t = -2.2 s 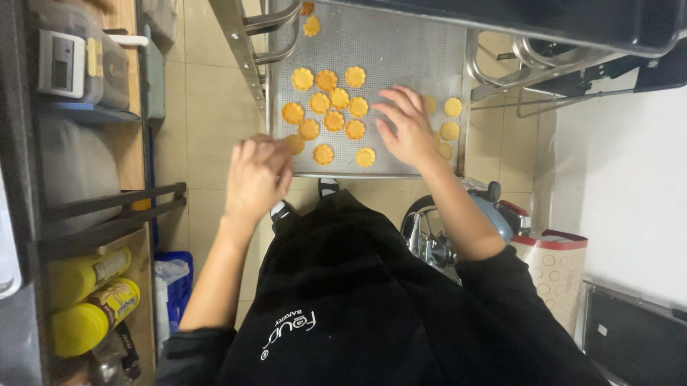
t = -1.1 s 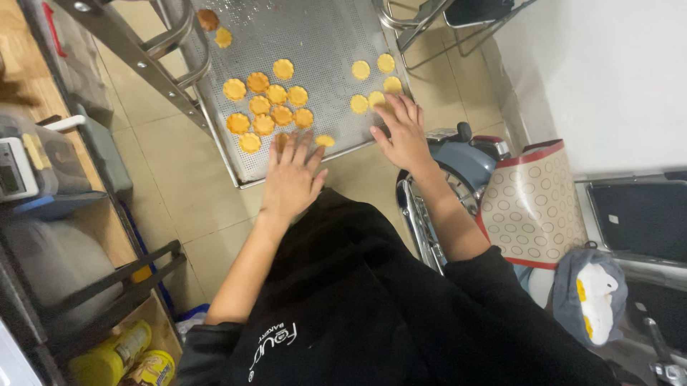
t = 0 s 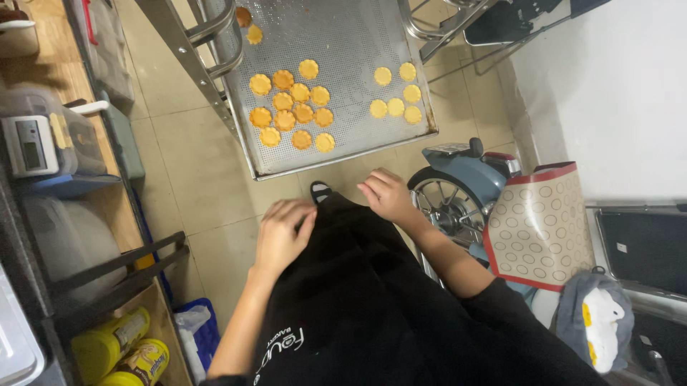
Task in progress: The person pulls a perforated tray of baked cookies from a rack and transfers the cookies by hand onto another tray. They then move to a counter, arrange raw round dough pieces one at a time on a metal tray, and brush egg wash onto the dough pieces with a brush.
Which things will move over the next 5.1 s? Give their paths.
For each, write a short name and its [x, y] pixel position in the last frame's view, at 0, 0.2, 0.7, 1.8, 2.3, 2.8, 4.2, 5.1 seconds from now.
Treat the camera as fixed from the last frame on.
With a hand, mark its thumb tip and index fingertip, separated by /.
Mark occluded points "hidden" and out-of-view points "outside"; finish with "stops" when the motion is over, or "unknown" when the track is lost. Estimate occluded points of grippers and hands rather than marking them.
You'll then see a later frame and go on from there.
yellow fluted cookie: [324, 142] [324, 142] [324, 142] [324, 142] [324, 142] [324, 142] [318, 137] [334, 89]
left hand: [314, 214]/[311, 210] [308, 229]/[304, 227] [281, 243]/[278, 249] [270, 240]/[265, 246] [251, 282]/[253, 293] [292, 288]/[293, 296] [286, 288]/[284, 295] [278, 286]/[275, 293]
right hand: [361, 185]/[367, 186] [339, 200]/[347, 200] [324, 167]/[327, 147] [289, 225]/[301, 221] [270, 258]/[270, 254] [294, 239]/[297, 235] [323, 146]/[325, 143] [342, 103]/[346, 99]

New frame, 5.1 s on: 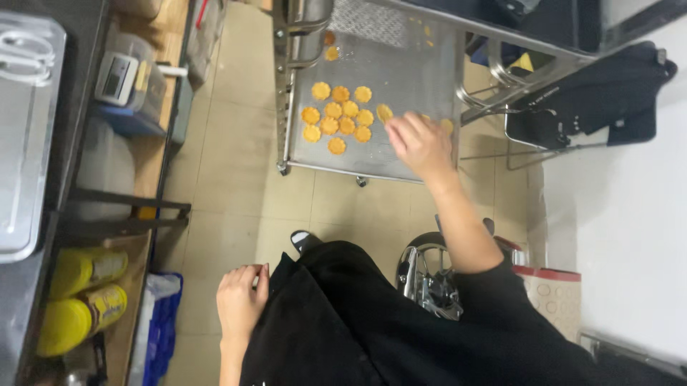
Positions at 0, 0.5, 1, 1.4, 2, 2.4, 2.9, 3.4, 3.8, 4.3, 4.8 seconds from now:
yellow fluted cookie: [384, 113] [351, 162] stops
left hand: [266, 267]/[261, 273] [264, 278]/[259, 284] [217, 324]/[212, 330] outside [16, 371]/outside outside [8, 306]/outside outside outside outside outside
right hand: [386, 127]/[392, 125] [356, 180]/[361, 180] [263, 259]/[276, 259] [144, 362]/[102, 354] outside outside [5, 149]/outside [0, 149]/outside [14, 163]/outside outside [59, 181]/outside

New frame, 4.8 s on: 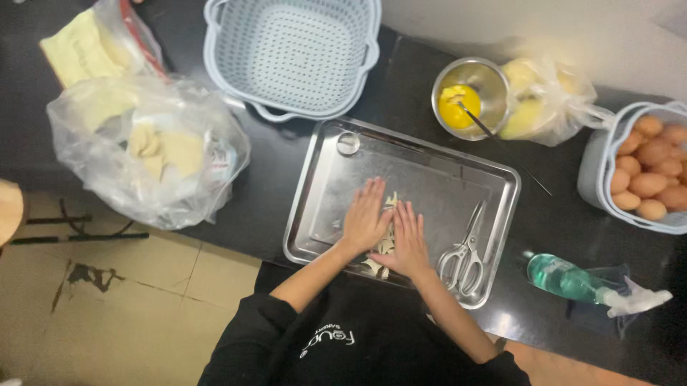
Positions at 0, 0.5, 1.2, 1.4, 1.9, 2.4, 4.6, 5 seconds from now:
left hand: [390, 213]/[380, 184] [371, 216]/[379, 203] [371, 245]/[379, 244] [413, 283]/[421, 284] outside outside unknown
right hand: [371, 253]/[394, 207] [368, 253]/[386, 211] [419, 300]/[424, 289] [423, 351]/[424, 348] outside outside unknown

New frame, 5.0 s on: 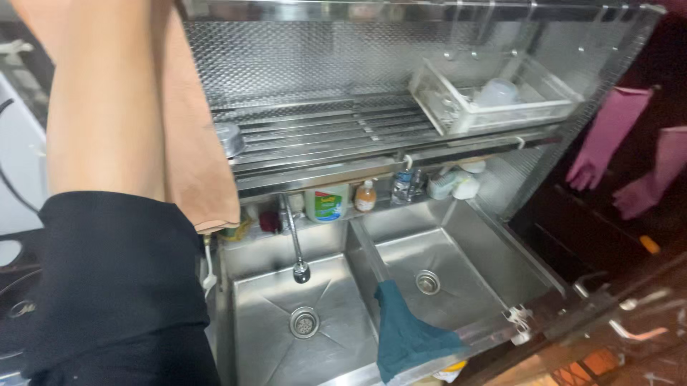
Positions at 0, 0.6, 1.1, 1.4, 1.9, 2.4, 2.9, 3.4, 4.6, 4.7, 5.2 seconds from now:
small light blue plastic basin: hidden [43, 197] outside outside outside outside outside outside outside outside outside

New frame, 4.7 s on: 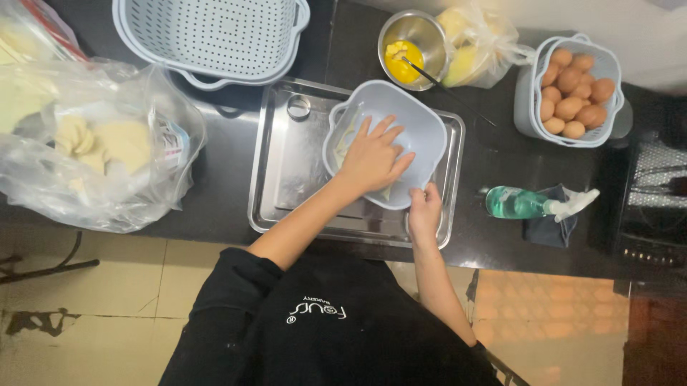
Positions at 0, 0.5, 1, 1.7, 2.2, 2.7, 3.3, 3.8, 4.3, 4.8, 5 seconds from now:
pile of dough scraps: [352, 152] [320, 56] [301, 47] [292, 36] stops
small light blue plastic basin: [386, 143] [326, 25] [297, 13] outside stops
clear zip bag of spring roll pastry: [120, 142] [120, 142] [99, 142] [85, 139] outside outside outside outside outside outside outside
left hand: [406, 153]/[395, 149] [188, 133]/[186, 127] [181, 183]/[164, 161] [169, 193]/[158, 184] outside outside outside outside outside outside outside
right hand: [413, 187]/[412, 186] [370, 65]/[370, 73] [356, 50]/[358, 61] [175, 159]/[154, 150] [29, 146]/[1, 127] outside outside outside outside outside outside

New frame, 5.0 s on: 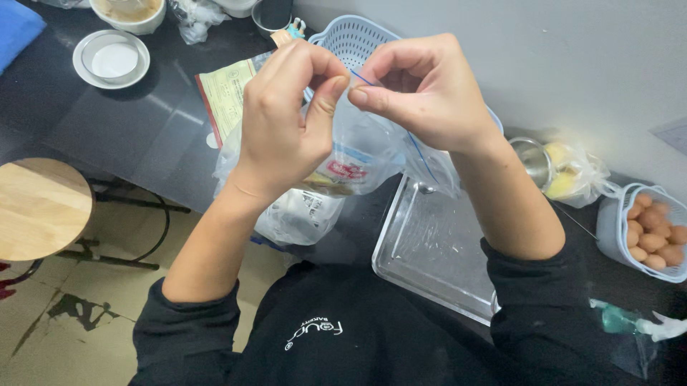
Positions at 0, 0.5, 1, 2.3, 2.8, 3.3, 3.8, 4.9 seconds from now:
clear zip bag of spring roll pastry: [352, 159] [335, 91] [372, 57] [369, 113] stops
red-edged zip bag with yellow label: [228, 94] [228, 94] [228, 94] [351, 190] [375, 202] [391, 212] [395, 202] [286, 138]
right hand: [359, 98]/[363, 92] [452, 62]/[456, 60] [470, 88]/[471, 88] [345, 208]/[356, 204] [375, 214]/[377, 207] [462, 253]/[487, 226] [405, 212]/[414, 207] [512, 240]/[513, 237]

